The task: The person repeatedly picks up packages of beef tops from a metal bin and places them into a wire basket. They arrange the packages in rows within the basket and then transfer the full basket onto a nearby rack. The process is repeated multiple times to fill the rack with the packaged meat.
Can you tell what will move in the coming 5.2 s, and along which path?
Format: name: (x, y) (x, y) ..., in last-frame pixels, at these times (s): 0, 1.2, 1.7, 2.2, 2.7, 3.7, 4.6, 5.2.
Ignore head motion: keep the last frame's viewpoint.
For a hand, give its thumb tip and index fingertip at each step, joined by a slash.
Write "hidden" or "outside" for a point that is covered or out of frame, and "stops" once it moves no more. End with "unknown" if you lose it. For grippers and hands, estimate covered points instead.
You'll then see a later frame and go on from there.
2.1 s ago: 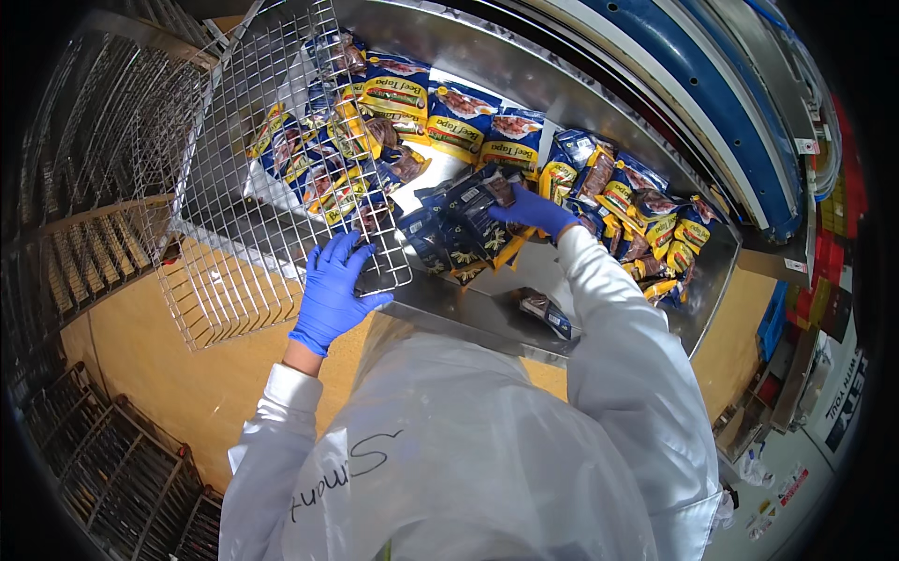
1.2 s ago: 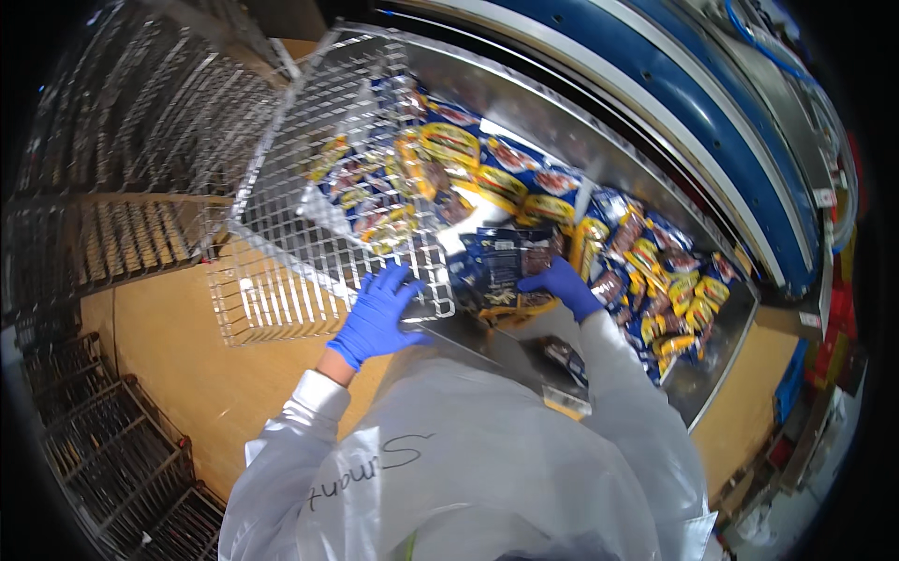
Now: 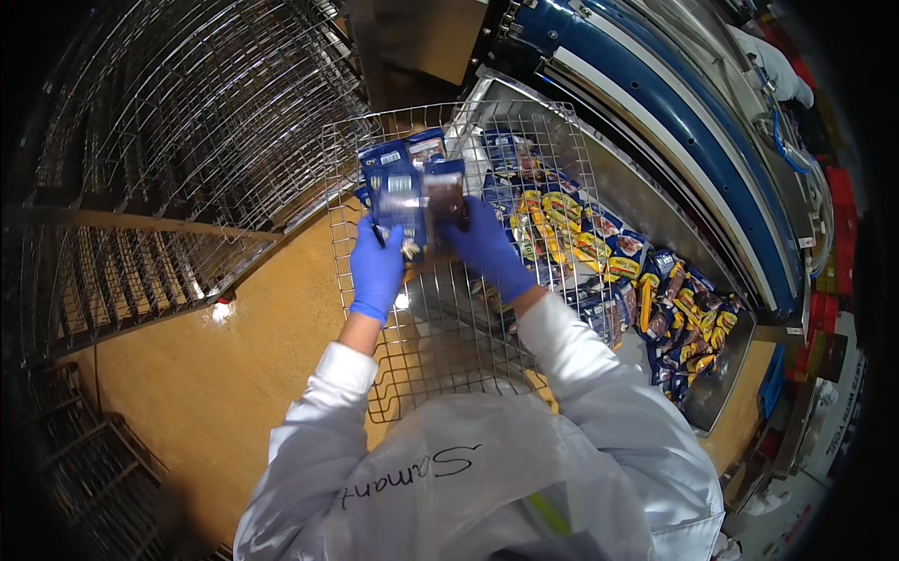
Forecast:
blue and yellow beef tapa pack: (419, 203) (397, 187) (401, 180) stops
blue and yellow beef tapa pack: hidden (418, 261) (410, 241) (416, 263) (427, 250) stops
blue and yellow beef tapa pack: hidden hidden hidden (601, 321) (606, 312) (442, 336) (471, 334) (471, 334)
blue and yellow beef tapa pack: hidden hidden hidden hidden hidden (630, 245) (547, 148) (546, 150)
left hand: (399, 223)/(373, 210) (385, 217)/(349, 202) (448, 236)/(422, 196) (441, 210)/(418, 165) (531, 249)/(520, 208) (458, 324)/(412, 299) (434, 198)/(412, 157) (497, 211)/(474, 164)
right hand: (443, 228)/(456, 201) (425, 169)/(436, 172) (429, 144)/(441, 136) (637, 291)/(641, 288) (611, 317)/(614, 308) (635, 252)/(644, 239) (504, 189)/(517, 152) (585, 337)/(588, 329)

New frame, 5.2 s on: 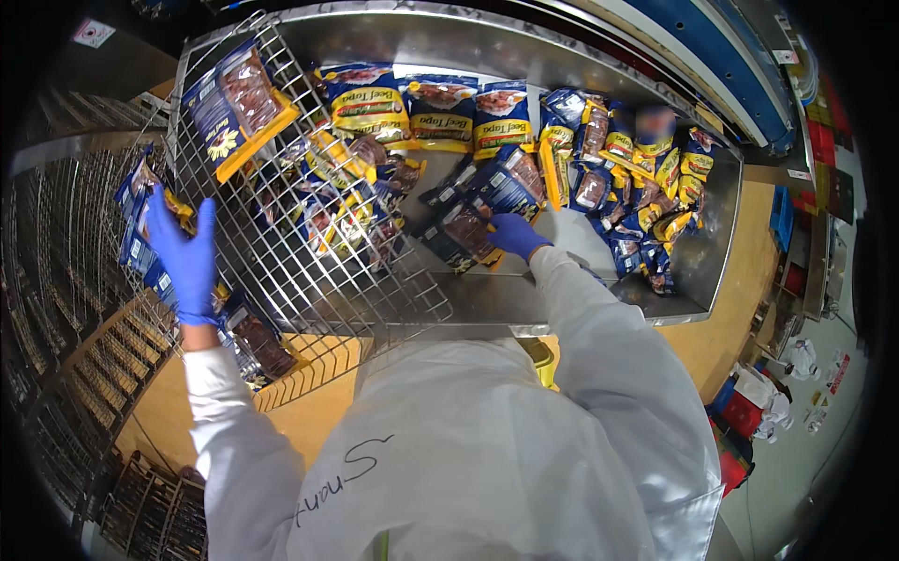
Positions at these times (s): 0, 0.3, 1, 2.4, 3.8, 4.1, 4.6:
blue and yellow beef tapa pack: (471, 229) (478, 154) (267, 149) (239, 146) stops
blue and yellow beef tapa pack: (511, 180) (511, 177) (509, 168) (280, 207) stops
blue and yellow beef tapa pack: hidden hidden hidden (450, 216) (194, 269) (196, 256) (172, 295)
blue and yellow beef tapa pack: hidden hidden hidden hidden (515, 170) (520, 175) (247, 308)
left hand: (213, 203)/(165, 184) (354, 163)/(336, 132) (273, 140)/(194, 144) (320, 269)/(305, 261) (181, 260)/(184, 261) (221, 228)/(182, 216) (142, 285)/(138, 258)
right hand: (485, 237)/(490, 224) (477, 178)/(471, 169) (514, 162)/(529, 156) (456, 173)/(460, 168) (502, 184)/(505, 182) (538, 158)/(537, 156) (309, 293)/(262, 292)

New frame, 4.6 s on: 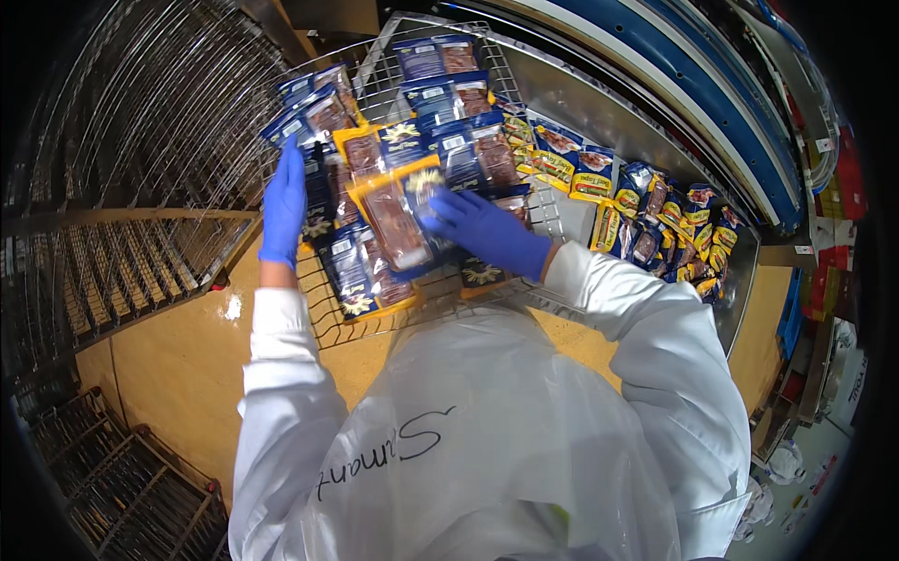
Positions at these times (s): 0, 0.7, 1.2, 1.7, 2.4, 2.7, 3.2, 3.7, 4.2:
wire basket tray: (407, 189) (404, 170) (370, 195) (101, 248) hidden hidden hidden hidden hidden
left hand: (301, 154)/(293, 139) (298, 251)/(292, 268) (271, 290)/(260, 311) (71, 446)/(92, 452) unknown
right hand: (461, 231)/(425, 211) (517, 175)/(536, 159) (529, 170)/(535, 166) outside unknown

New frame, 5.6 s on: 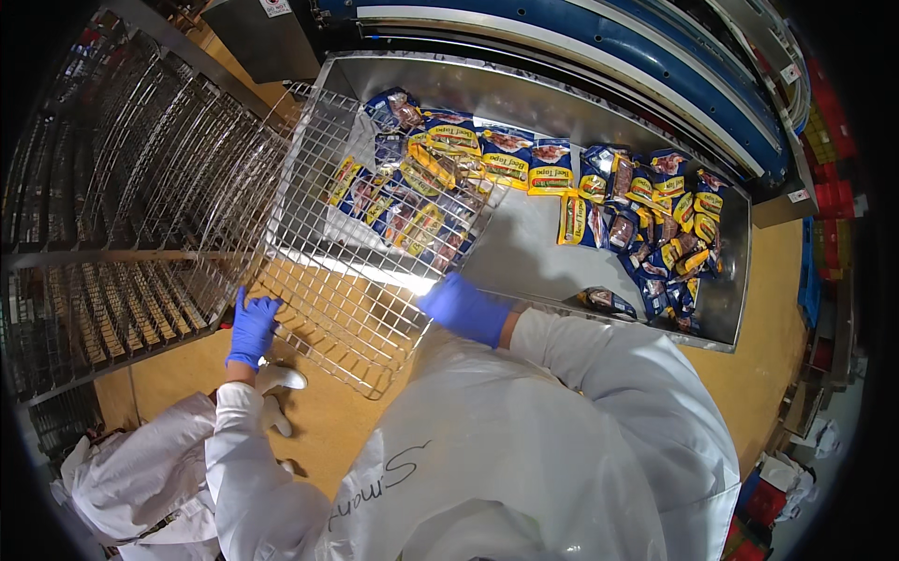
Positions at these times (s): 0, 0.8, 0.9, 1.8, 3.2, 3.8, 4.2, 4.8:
wire basket tray: (368, 238) (354, 244) (354, 241) (354, 241) (364, 237) (355, 221) stops
blue and yellow beef tapa pack: (449, 136) (441, 135) (451, 114) (294, 194) (239, 201) stops
blue and yellow beef tapa pack: hidden hidden hidden (454, 97) (277, 235) (276, 234) (276, 241) (267, 243)
blue and yellow beef tapa pack: hidden hidden hidden hidden (467, 138) (498, 136) (537, 168) (453, 100)
blue and yellow beef tapa pack: hidden hidden hidden hidden (556, 168) (556, 168) (556, 174) (467, 75)
left hand: (271, 323)/(280, 302) (361, 253)/(365, 220) (384, 199)/(385, 185) (290, 200)/(284, 202) (222, 237)/(210, 238) (289, 228)/(259, 205) (289, 227)/(259, 205) (305, 208)/(272, 204)
right hand: (432, 311)/(431, 309) (453, 149)/(453, 140) (466, 123)/(465, 113) (466, 89)/(455, 81) (317, 213)/(318, 188) (507, 148)/(505, 137) (537, 192)/(531, 177) (482, 108)/(481, 91)

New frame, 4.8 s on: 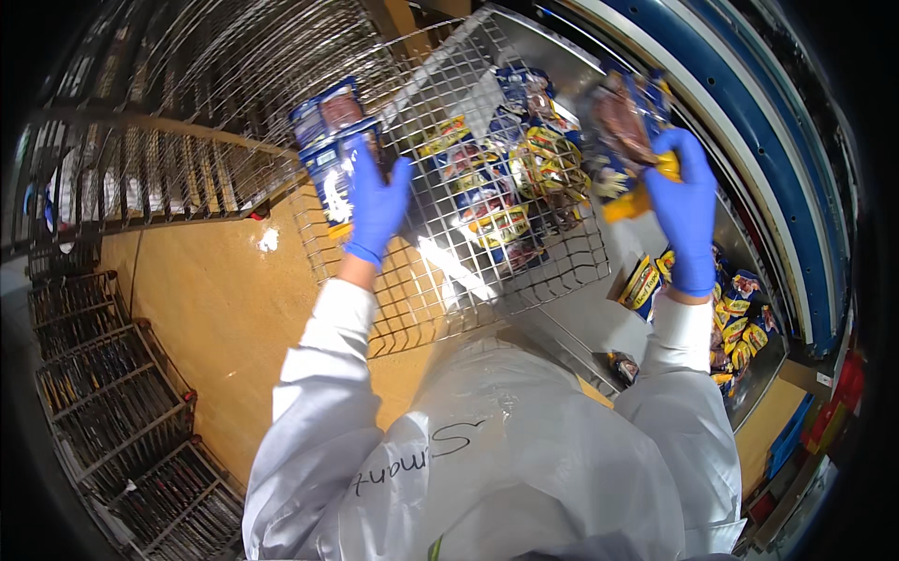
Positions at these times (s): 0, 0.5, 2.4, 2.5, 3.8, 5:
blue and yellow beef tapa pack: (625, 143) (364, 220) (344, 210) stops
blue and yellow beef tapa pack: (643, 119) hidden (420, 286) stops
blue and yellow beef tapa pack: hidden hidden (573, 148) (577, 148) (477, 76) (627, 165)
left hand: (406, 161)/(369, 139) (356, 229)/(344, 233) (454, 69)/(409, 46) (464, 75)/(424, 42) (452, 88)/(446, 89) (671, 215)/(677, 225)
right hand: (646, 168)/(655, 152) (402, 235)/(414, 211) (550, 133)/(546, 131) (555, 126)/(550, 128) (508, 136)/(528, 112) (675, 268)/(683, 252)

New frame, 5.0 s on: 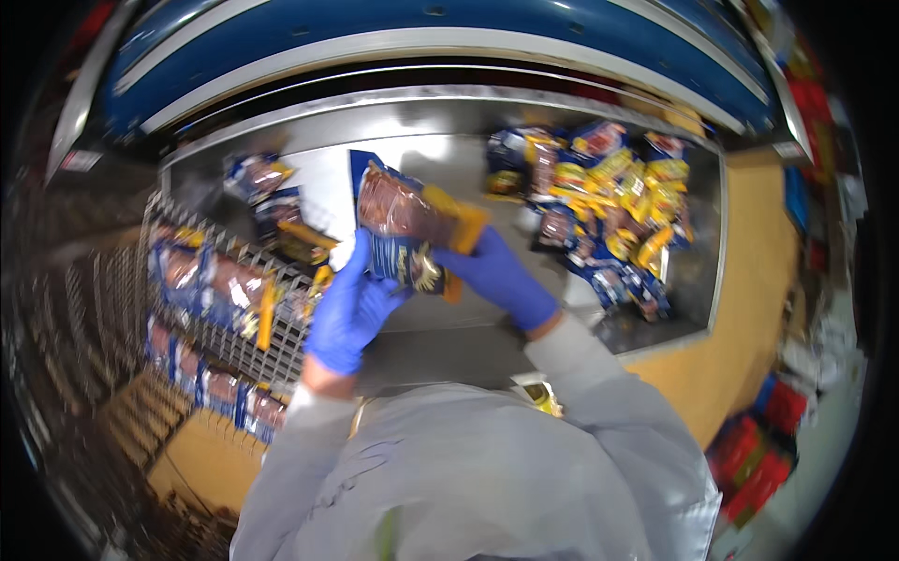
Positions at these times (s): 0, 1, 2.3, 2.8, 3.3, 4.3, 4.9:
blue and yellow beef tapa pack: (232, 292) (185, 270) hidden (183, 261) stops
blue and yellow beef tapa pack: (400, 217) (226, 280) stops
blue and yellow beef tapa pack: (417, 236) (284, 330) stops
blue and yellow beef tapa pack: hidden (394, 161) (175, 348) (206, 330) stops
blue and yellow beef tapa pack: hidden hidden (583, 182) (583, 182) (568, 168) (262, 363) (288, 339)
left hand: (340, 245)/(370, 234) (199, 243)/(169, 239) (149, 353)/(165, 327) (209, 316)/(176, 318) (222, 307)/(187, 308) (240, 397)/(198, 405) (246, 418)/(250, 429)
right hand: (455, 234)/(460, 203) (431, 164)/(428, 152) (194, 342)/(180, 318) (497, 249)/(508, 239) (564, 159)/(564, 147) (258, 379)/(228, 355) (306, 261)/(309, 252)

